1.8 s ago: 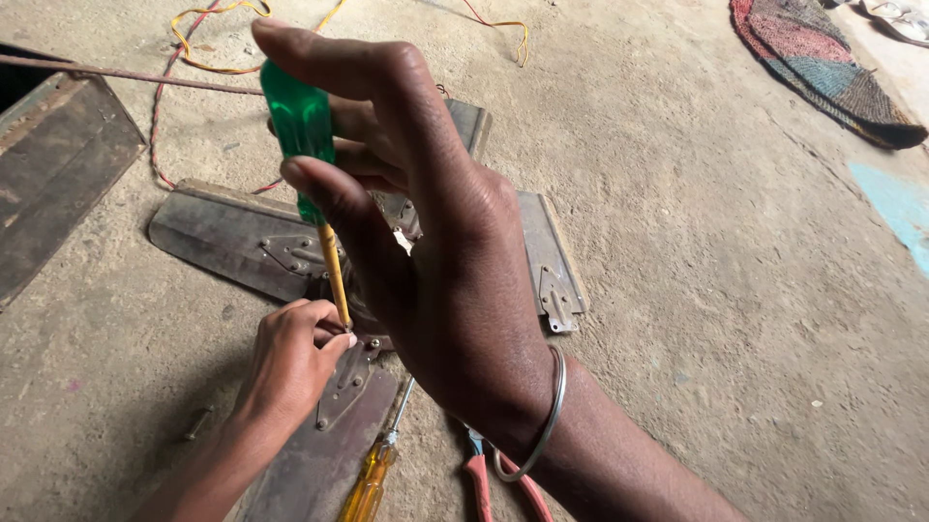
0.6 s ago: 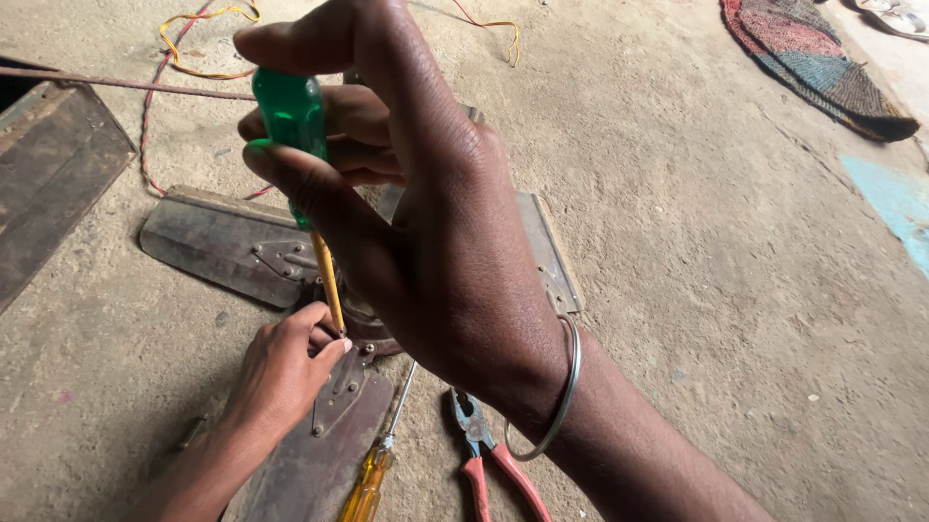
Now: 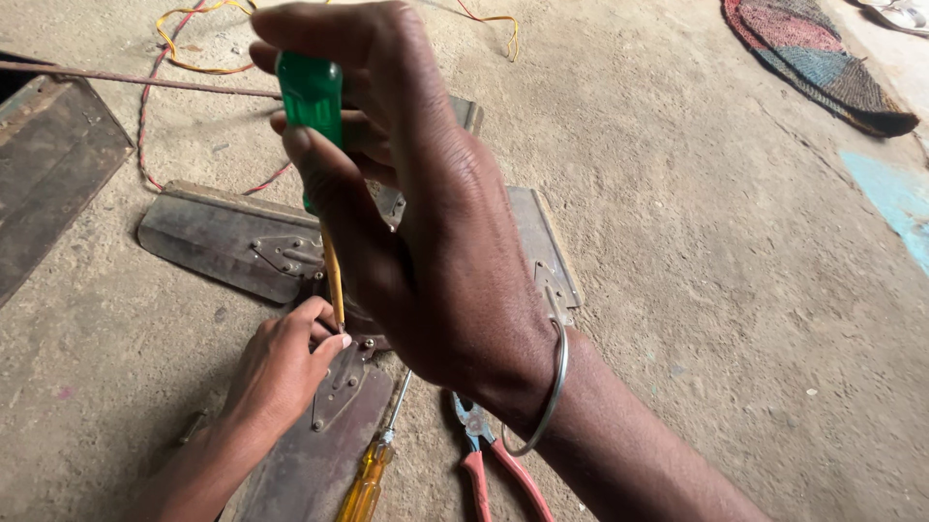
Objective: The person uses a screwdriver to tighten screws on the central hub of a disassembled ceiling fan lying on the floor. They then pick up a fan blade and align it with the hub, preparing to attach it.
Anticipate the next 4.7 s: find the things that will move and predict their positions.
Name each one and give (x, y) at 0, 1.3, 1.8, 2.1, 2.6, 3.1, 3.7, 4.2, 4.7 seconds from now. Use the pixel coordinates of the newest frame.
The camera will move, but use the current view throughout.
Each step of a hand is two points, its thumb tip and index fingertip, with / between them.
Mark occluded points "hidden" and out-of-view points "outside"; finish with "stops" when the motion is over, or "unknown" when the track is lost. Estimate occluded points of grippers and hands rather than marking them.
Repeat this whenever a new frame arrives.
right hand: (310, 164)/(317, 72) (264, 158)/(280, 66) (251, 153)/(267, 67) (244, 160)/(268, 80) (267, 168)/(301, 98) (270, 179)/(291, 118) (254, 171)/(286, 132) (286, 159)/(306, 119) (269, 155)/(308, 127)

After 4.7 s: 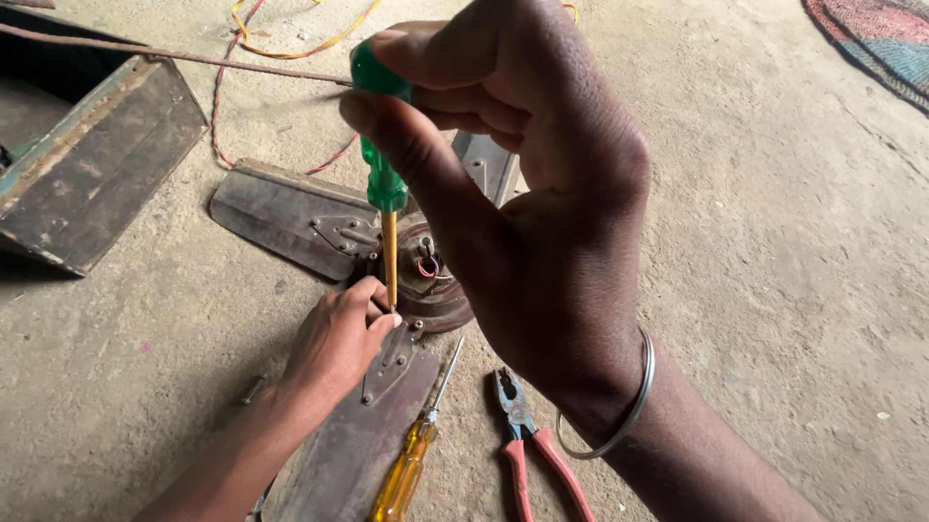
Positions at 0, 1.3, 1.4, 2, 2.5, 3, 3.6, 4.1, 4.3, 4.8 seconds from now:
left hand: (392, 319)/(383, 311) (392, 317)/(382, 313) (394, 317)/(382, 310) (390, 322)/(381, 316) (393, 318)/(381, 313) (395, 317)/(385, 313) (390, 315)/(372, 306) (395, 175)/(401, 153) (387, 170)/(403, 152) (405, 191)/(402, 148)
right hand: (364, 124)/(406, 95) (358, 135)/(395, 90) (360, 137)/(402, 89) (364, 136)/(402, 80) (365, 164)/(401, 98) (365, 151)/(395, 97) (379, 153)/(391, 107) (352, 128)/(391, 102) (371, 137)/(404, 105) (358, 134)/(404, 98)

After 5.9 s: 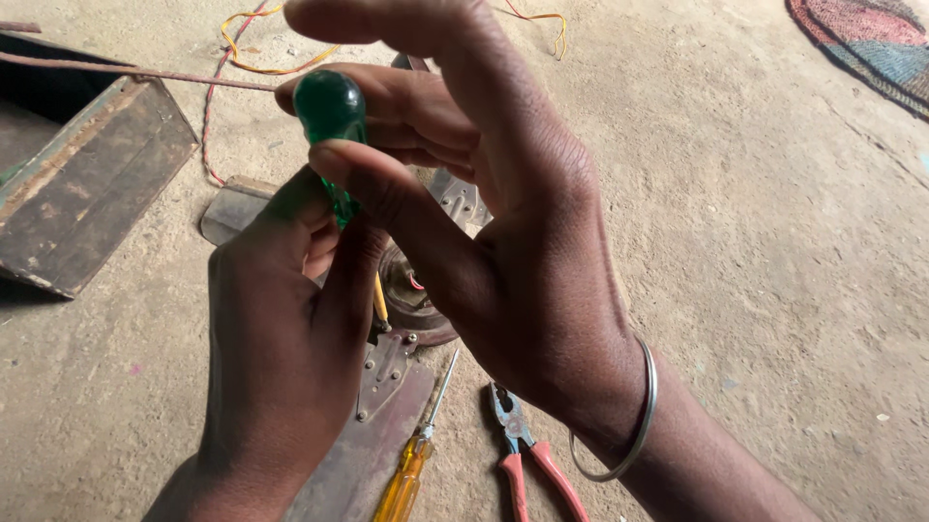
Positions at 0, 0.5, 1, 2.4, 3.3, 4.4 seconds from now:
left hand: (383, 209)/(394, 181) (391, 218)/(408, 192) (402, 220)/(406, 210) (408, 204)/(400, 194) (419, 225)/(412, 218) (416, 211)/(416, 189)
right hand: (362, 176)/(363, 75) (356, 160)/(357, 90) (352, 158)/(369, 90) (356, 160)/(378, 82) (342, 162)/(398, 104) (377, 137)/(393, 58)

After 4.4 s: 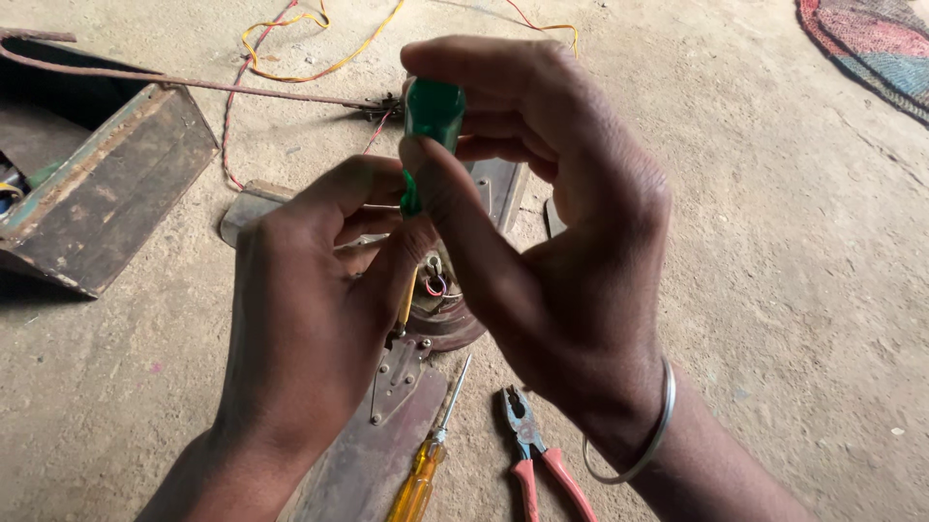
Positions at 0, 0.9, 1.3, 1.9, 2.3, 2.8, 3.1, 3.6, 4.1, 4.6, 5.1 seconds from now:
left hand: (438, 214)/(438, 193) (448, 214)/(434, 189) (439, 208)/(389, 197) (440, 211)/(408, 206) (427, 211)/(434, 203) (422, 214)/(428, 226) (418, 216)/(421, 218) (415, 222)/(404, 242) (411, 227)/(412, 207) (406, 241)/(400, 254) (411, 273)/(420, 273)
right hand: (409, 143)/(428, 70) (384, 133)/(402, 70) (420, 135)/(394, 66) (381, 128)/(425, 65) (388, 135)/(422, 82) (372, 132)/(431, 87) (366, 141)/(421, 107) (370, 150)/(401, 103) (369, 170)/(376, 89) (371, 178)/(397, 83) (372, 184)/(406, 75)

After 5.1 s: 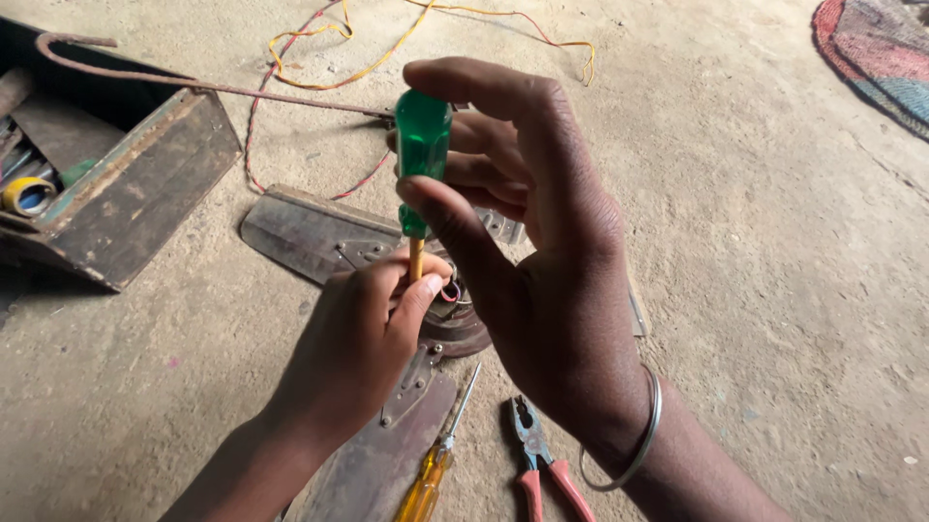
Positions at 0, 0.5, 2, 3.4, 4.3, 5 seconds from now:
left hand: (431, 277)/(438, 278) (430, 304)/(428, 302) (415, 340)/(404, 331) stops
right hand: (408, 192)/(446, 92) (403, 204)/(435, 86) (391, 192)/(432, 93) (378, 187)/(432, 129) (365, 201)/(326, 87) (382, 198)/(368, 84)

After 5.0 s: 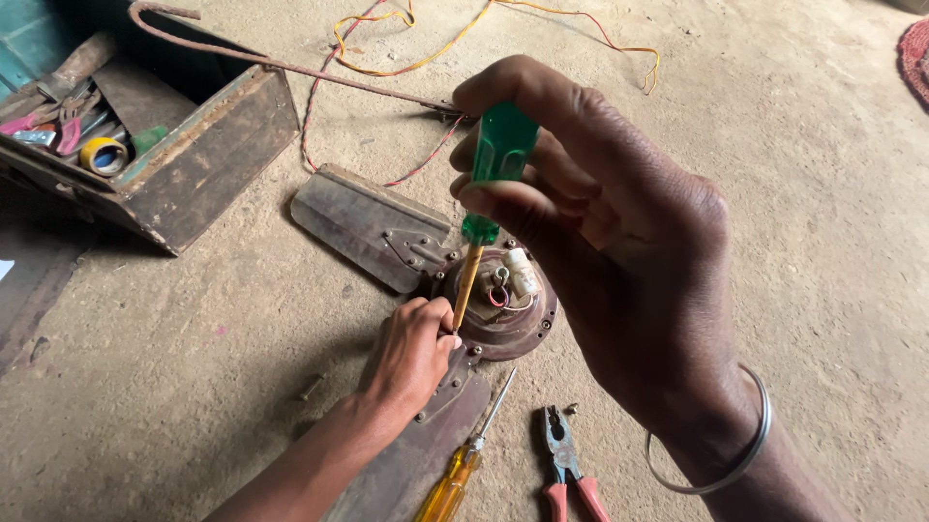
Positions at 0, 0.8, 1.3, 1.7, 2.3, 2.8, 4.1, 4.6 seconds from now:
right hand: (481, 203)/(493, 92) (518, 191)/(525, 91) (498, 196)/(521, 92) (488, 215)/(524, 101) (506, 171)/(514, 120) (494, 196)/(515, 102) (483, 198)/(500, 100) (492, 193)/(514, 95)

